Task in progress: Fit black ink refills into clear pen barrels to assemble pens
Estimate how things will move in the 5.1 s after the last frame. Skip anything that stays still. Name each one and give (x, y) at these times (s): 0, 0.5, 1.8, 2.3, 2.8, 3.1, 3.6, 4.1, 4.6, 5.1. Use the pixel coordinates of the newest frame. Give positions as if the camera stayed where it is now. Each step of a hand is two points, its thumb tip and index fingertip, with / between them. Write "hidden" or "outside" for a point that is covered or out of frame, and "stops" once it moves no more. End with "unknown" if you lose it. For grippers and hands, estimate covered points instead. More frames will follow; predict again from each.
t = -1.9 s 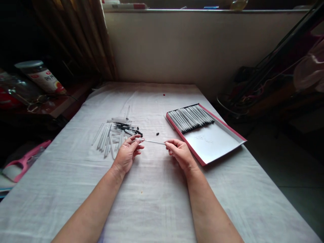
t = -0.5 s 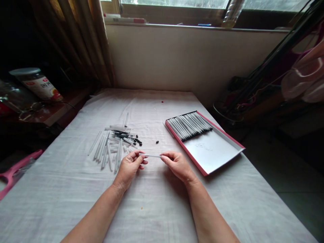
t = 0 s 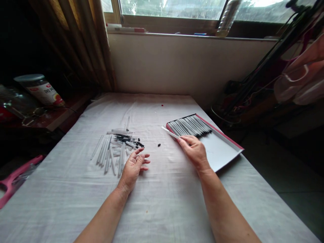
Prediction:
clear pen with black end: (171, 133) (183, 129) hidden hidden hidden hidden hidden hidden hidden hidden
pile of clear barrels and black refills: (117, 147) (117, 147) (119, 147) (122, 148) (139, 148) (139, 147) (133, 149) stops
clear pen barrel: hidden hidden hidden hidden hidden hidden (134, 159) (126, 157) (129, 157) (135, 160)
left hand: (147, 154)/(144, 149) (149, 156)/(148, 154) (108, 150)/(106, 143) (121, 156)/(115, 144) (140, 159)/(139, 145) (136, 156)/(136, 147) (127, 158)/(130, 157) (125, 158)/(129, 155) (132, 162)/(134, 154) (135, 165)/(139, 157)
right hand: (179, 139)/(177, 138) (187, 130)/(186, 130) (120, 128)/(126, 125) (127, 141)/(126, 141) (147, 144)/(145, 144) (161, 148)/(158, 148) (149, 165)/(147, 163) (152, 153)/(152, 153) (172, 141)/(170, 141) (173, 140)/(171, 140)

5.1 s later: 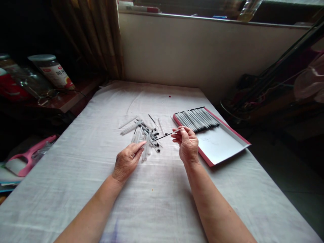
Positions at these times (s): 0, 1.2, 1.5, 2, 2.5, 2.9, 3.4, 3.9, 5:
clear pen barrel: (143, 144) (145, 148) (148, 149) (150, 149) (150, 150) (153, 152) (153, 153) (153, 148) (154, 149)
small black pen cap: hidden (158, 145) (164, 147) (162, 148) (161, 148) (162, 148) (164, 147) (167, 146) (168, 147)
left hand: (143, 149)/(146, 142) (145, 150)/(146, 147) (148, 153)/(150, 149) (150, 154)/(151, 150) (149, 155)/(151, 150) (150, 156)/(152, 151) (151, 156)/(152, 152) (145, 152)/(145, 150) (146, 153)/(146, 151)
right hand: (182, 127)/(180, 128) (160, 151)/(157, 150) (165, 147)/(161, 143) (162, 148)/(161, 146) (161, 150)/(159, 147) (161, 150)/(160, 154) (161, 151)/(159, 153) (168, 147)/(166, 145) (168, 146)/(168, 151)

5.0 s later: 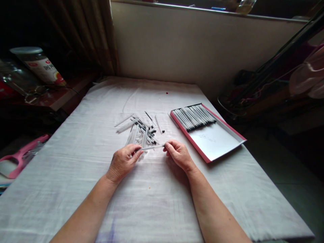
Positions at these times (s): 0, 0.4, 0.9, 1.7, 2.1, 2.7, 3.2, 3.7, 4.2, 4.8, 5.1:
clear pen barrel: (150, 147) (150, 147) (148, 149) (154, 145) (163, 136) (162, 140) (157, 145) (157, 152) (155, 153) (170, 131) (187, 117)
left hand: (142, 151)/(142, 150) (142, 151)/(142, 149) (141, 151)/(143, 150) (147, 153)/(144, 139) (135, 144)/(138, 139) (148, 150)/(144, 148) (141, 147)/(142, 145) (148, 153)/(151, 148) (147, 154)/(152, 151) (142, 147)/(142, 136) (143, 147)/(145, 140)
right hand: (165, 144)/(164, 149) (164, 145)/(164, 147) (164, 145)/(164, 146) (163, 147)/(161, 149) (171, 141)/(169, 142) (169, 142)/(167, 142) (167, 147)/(167, 148) (165, 152)/(164, 154) (161, 153)/(159, 155) (177, 134)/(174, 133) (191, 117)/(191, 115)

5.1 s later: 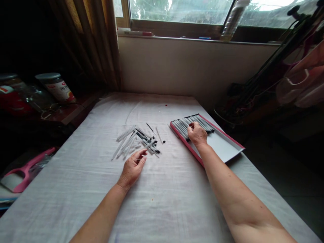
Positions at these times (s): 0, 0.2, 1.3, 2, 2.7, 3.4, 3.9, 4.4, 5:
clear pen barrel: (158, 134) (158, 134) (159, 140) (129, 145) (136, 147) (142, 149) (144, 149) (146, 147) (151, 151)
black ink refill: (150, 128) (150, 128) (150, 128) (147, 130) (164, 130) (155, 138) (148, 145) hidden hidden
small black pen cap: (164, 142) (164, 142) (164, 142) (164, 142) (164, 142) (164, 142) (164, 142) (164, 142) (165, 149)
left hand: (145, 157)/(147, 150) (145, 157)/(147, 150) (145, 156)/(146, 150) (129, 146)/(131, 146) (137, 150)/(137, 146) (140, 153)/(142, 148) (143, 156)/(145, 150) (141, 155)/(142, 151) (142, 156)/(144, 152)
right hand: (190, 127)/(189, 125) (187, 127)/(187, 125) (160, 142)/(160, 142) (151, 133)/(153, 133) (164, 131)/(163, 129) (162, 130)/(160, 134) (148, 148)/(148, 148) (167, 140)/(166, 136) (166, 145)/(166, 145)

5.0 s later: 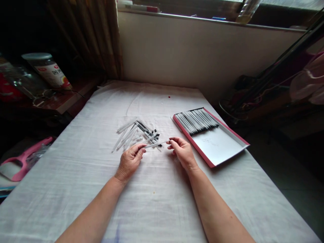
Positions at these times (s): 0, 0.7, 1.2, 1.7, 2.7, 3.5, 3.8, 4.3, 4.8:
clear pen barrel: (153, 144) (157, 146) (157, 148) (158, 149) (158, 149) (157, 149) (158, 149) (157, 149) (162, 151)
left hand: (144, 149)/(146, 145) (147, 150)/(149, 147) (147, 152)/(149, 148) (147, 152)/(149, 149) (147, 152)/(149, 149) (147, 152)/(149, 149) (148, 153)/(149, 148) (148, 151)/(147, 150) (153, 152)/(153, 150)
right hand: (170, 139)/(169, 139) (171, 143)/(170, 142) (171, 146)/(169, 144) (172, 144)/(170, 151) (171, 148)/(170, 147) (172, 147)/(171, 149) (171, 148)/(170, 149) (171, 148)/(170, 148) (170, 152)/(167, 149)

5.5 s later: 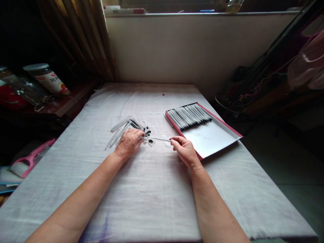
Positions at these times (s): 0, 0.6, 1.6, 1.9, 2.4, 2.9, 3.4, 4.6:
clear pen barrel: (160, 140) (156, 145) (153, 150) (152, 149) (152, 149) (179, 116) (178, 116) hidden
left hand: (143, 139)/(145, 137) (141, 148)/(141, 145) (143, 152)/(147, 151) (142, 150)/(145, 148) (143, 151)/(146, 150) (141, 147)/(143, 141) (141, 147)/(144, 144) (129, 142)/(133, 135)
right hand: (171, 140)/(169, 141) (167, 144)/(165, 145) (162, 149)/(160, 151) (160, 149)/(158, 151) (160, 149)/(158, 151) (184, 118)/(183, 120) (183, 117)/(183, 117) (160, 136)/(159, 136)

